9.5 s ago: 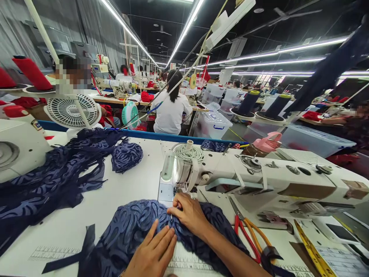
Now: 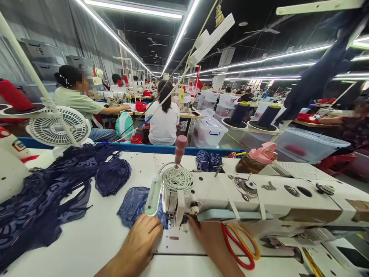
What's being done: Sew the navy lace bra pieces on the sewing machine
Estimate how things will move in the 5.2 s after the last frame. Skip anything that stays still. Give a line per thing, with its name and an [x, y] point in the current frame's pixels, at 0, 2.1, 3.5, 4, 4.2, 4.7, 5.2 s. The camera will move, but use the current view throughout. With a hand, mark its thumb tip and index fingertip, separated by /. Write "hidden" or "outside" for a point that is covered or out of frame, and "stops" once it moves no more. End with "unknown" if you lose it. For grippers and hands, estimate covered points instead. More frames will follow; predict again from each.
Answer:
small navy strap strip: hidden hidden hidden [167, 254] [166, 249] [165, 240] [166, 240]
left hand: [148, 236]/[167, 227] [110, 188]/[110, 186] [105, 173]/[104, 172] unknown

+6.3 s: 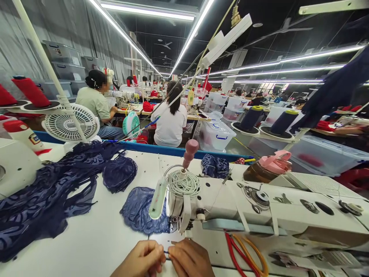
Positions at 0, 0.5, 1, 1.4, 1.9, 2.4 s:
left hand: [165, 242]/[162, 262] [171, 246]/[162, 256] [161, 224]/[162, 231] [162, 224]/[162, 231] [159, 225]/[166, 229] [158, 228]/[170, 227]
right hand: [174, 254]/[169, 253] [174, 249]/[169, 247] [177, 243]/[171, 235] [177, 242]/[172, 231] [181, 243]/[170, 226] [185, 236]/[172, 227]

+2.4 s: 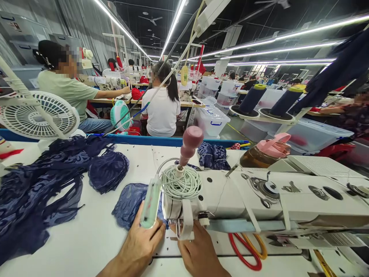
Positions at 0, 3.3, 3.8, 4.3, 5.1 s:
navy lace bra cup piece: [131, 205] [135, 197] [133, 197] [132, 198] [125, 206]
left hand: [154, 229]/[168, 225] [149, 226]/[169, 218] [154, 227]/[168, 220] [147, 228]/[167, 220] [148, 220]/[155, 225]
right hand: [184, 233]/[171, 225] [192, 228]/[184, 224] [193, 235]/[181, 224] [191, 232]/[184, 224] [189, 226]/[183, 228]

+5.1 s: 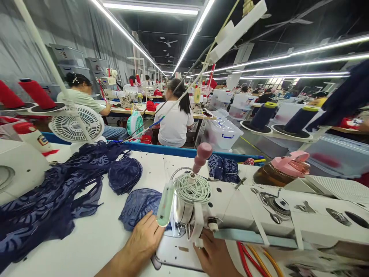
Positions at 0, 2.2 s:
right hand: [198, 237]/[191, 238] [128, 198]/[124, 195]

